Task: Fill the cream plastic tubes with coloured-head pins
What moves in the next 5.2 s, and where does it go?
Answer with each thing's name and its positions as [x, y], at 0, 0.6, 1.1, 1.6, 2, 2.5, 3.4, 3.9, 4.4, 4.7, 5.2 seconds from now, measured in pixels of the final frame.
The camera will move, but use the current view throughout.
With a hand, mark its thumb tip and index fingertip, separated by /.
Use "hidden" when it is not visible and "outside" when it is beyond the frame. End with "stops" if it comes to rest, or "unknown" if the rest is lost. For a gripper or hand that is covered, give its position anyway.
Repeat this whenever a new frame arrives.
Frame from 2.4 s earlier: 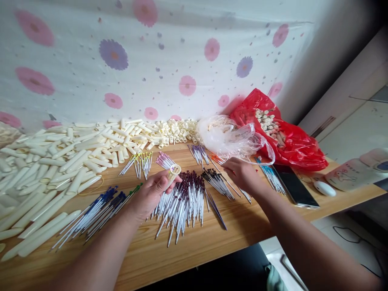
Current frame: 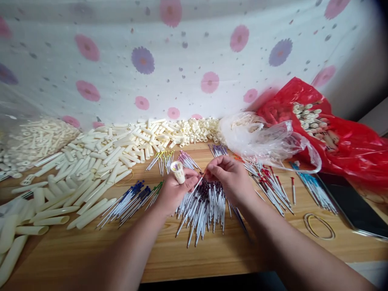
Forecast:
cream slotted plastic tube: [178, 173] [185, 179] [187, 183] [192, 188] [194, 184] [195, 178] [191, 167] [190, 171] [187, 178] [180, 175] [173, 176]
orange-head pin: [199, 181] [200, 177] [224, 188] [219, 192] [208, 181] hidden hidden hidden hidden hidden hidden
red-head pin: [293, 191] [293, 191] [293, 191] [293, 191] [293, 191] [293, 191] [293, 191] [295, 192] [257, 171] [199, 193] [193, 187]
left hand: [197, 178]/[198, 179] [198, 178]/[198, 179] [197, 176]/[198, 180] [201, 179]/[201, 184] [202, 182]/[198, 179] [195, 182]/[194, 176] [188, 172]/[189, 176] [195, 177]/[190, 179] [198, 182]/[196, 185] [197, 186]/[199, 182] [196, 186]/[195, 190]
right hand: [209, 164]/[212, 168] [209, 168]/[212, 171] [238, 198]/[234, 196] [230, 202]/[225, 204] [215, 186]/[213, 185] [212, 179]/[209, 179] [229, 171]/[222, 168] [295, 185]/[294, 182] [256, 178]/[259, 173] [201, 182]/[206, 171] [198, 182]/[194, 179]

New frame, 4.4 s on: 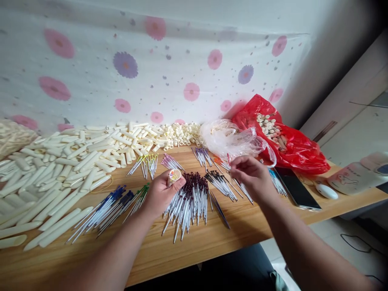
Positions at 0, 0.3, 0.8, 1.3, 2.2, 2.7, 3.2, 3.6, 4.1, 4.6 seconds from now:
cream slotted plastic tube: [173, 177] [167, 174] [160, 175] [168, 181] [175, 177] [176, 173] [176, 169] [180, 167] [176, 165] [164, 173]
red-head pin: [230, 166] [183, 184] [177, 180] [205, 176] [177, 173] hidden hidden hidden hidden hidden
light-blue-head pin: hidden hidden hidden hidden hidden hidden hidden hidden [264, 173] [186, 176]
left hand: [184, 180]/[181, 183] [183, 182]/[184, 180] [182, 182]/[181, 186] [180, 175]/[179, 177] [181, 183]/[179, 173] [174, 177]/[177, 170] [172, 172]/[171, 167] [174, 170]/[175, 170] [173, 169]/[174, 170] [181, 176]/[181, 180]
right hand: [230, 172]/[232, 168] [187, 177]/[191, 168] [184, 177]/[180, 176] [225, 178]/[220, 175] [191, 180]/[188, 177] [190, 172]/[188, 173] [189, 169]/[185, 170] [263, 176]/[259, 177] [269, 178]/[264, 178] [186, 172]/[184, 161]

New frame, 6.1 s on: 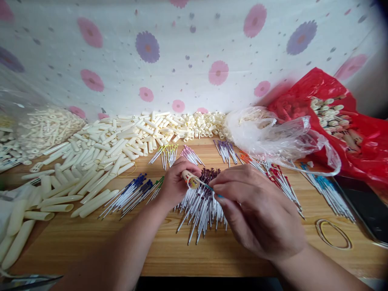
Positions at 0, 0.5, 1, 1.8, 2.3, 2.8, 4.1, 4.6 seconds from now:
cream slotted plastic tube: [190, 179] [196, 171] [196, 171] [193, 159] [200, 169] [197, 178] [164, 167] [178, 174]
light-blue-head pin: [206, 186] [205, 174] hidden hidden hidden hidden hidden hidden
black-head pin: hidden hidden hidden hidden hidden [260, 190] [186, 168] [201, 186]
left hand: [205, 178]/[201, 176] [194, 179]/[202, 164] [195, 176]/[195, 167] [188, 163]/[190, 166] [195, 178]/[198, 176] [192, 185]/[200, 180] [190, 171]/[190, 172] [203, 183]/[203, 187]
right hand: [221, 199]/[211, 198] [214, 178]/[206, 172] [213, 172]/[212, 177] [270, 175]/[266, 177] [281, 194]/[281, 194] [263, 192]/[262, 194] [193, 176]/[188, 165] [205, 172]/[204, 172]

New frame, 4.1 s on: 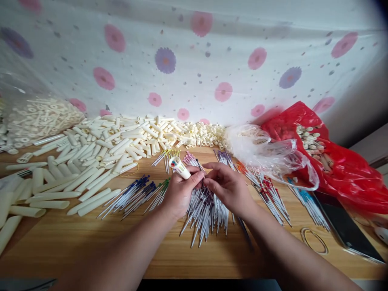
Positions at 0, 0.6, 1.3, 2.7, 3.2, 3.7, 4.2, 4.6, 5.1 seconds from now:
cream slotted plastic tube: [180, 168] [192, 176] [202, 184] [209, 172] [202, 162] [203, 160] [204, 174] [199, 169] [200, 175]
black-head pin: [201, 171] [213, 188] [267, 200] hidden hidden hidden hidden hidden hidden
maroon-head pin: hidden hidden hidden hidden hidden [232, 198] [211, 183] [206, 179] [215, 184]
left hand: [205, 173]/[203, 175] [214, 186]/[212, 190] [216, 181]/[214, 179] [208, 175]/[205, 169] [199, 167]/[199, 171] [201, 167]/[199, 172] [212, 188]/[208, 193] [211, 180]/[207, 186] [217, 185]/[213, 191]
right hand: [207, 179]/[203, 168] [219, 176]/[217, 176] [293, 219]/[283, 216] [225, 176]/[221, 178] [232, 187]/[226, 191] [230, 187]/[231, 194] [218, 177]/[215, 182] [216, 175]/[213, 173] [222, 183]/[221, 184]

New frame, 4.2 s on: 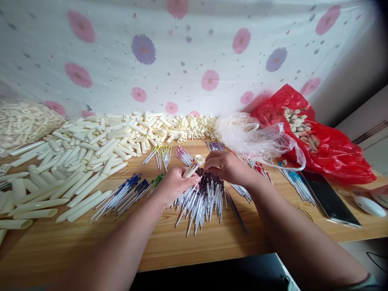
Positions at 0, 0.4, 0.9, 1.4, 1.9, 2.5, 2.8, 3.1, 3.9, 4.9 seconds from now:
cream slotted plastic tube: [193, 167] [188, 162] [188, 167] [193, 171] [196, 176] [198, 167] [196, 164] [193, 161] [127, 139] [132, 139]
maroon-head pin: [201, 175] [195, 172] [203, 175] [233, 171] [217, 173] hidden hidden hidden hidden hidden
left hand: [202, 179]/[198, 185] [199, 172]/[197, 178] [205, 176]/[202, 182] [202, 171]/[197, 174] [207, 178]/[200, 178] [196, 168]/[196, 164] [194, 167]/[191, 162] [186, 161]/[187, 161] [144, 140]/[141, 146] [148, 141]/[145, 149]
right hand: [207, 168]/[205, 173] [205, 166]/[201, 164] [208, 173]/[208, 174] [246, 190]/[251, 178] [221, 177]/[218, 177] [213, 167]/[212, 169] [212, 164]/[210, 167] [217, 159]/[213, 157] [164, 173]/[165, 173] [166, 175]/[168, 177]

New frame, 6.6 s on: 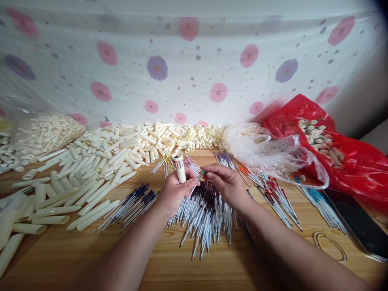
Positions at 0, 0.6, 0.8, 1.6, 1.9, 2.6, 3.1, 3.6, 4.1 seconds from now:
cream slotted plastic tube: [179, 167] [188, 177] [191, 182] [195, 180] [193, 177] [191, 172] [178, 165] [101, 211] [97, 211]
green-head pin: [198, 179] [253, 166] [240, 171] [204, 185] hidden hidden hidden hidden hidden
left hand: [199, 178]/[195, 181] [198, 179]/[194, 182] [200, 182]/[196, 183] [198, 186]/[199, 178] [192, 180]/[195, 174] [190, 176]/[186, 169] [170, 169]/[170, 170] [90, 224]/[109, 220] [113, 208]/[112, 213]
right hand: [207, 175]/[201, 169] [264, 167]/[270, 162] unknown

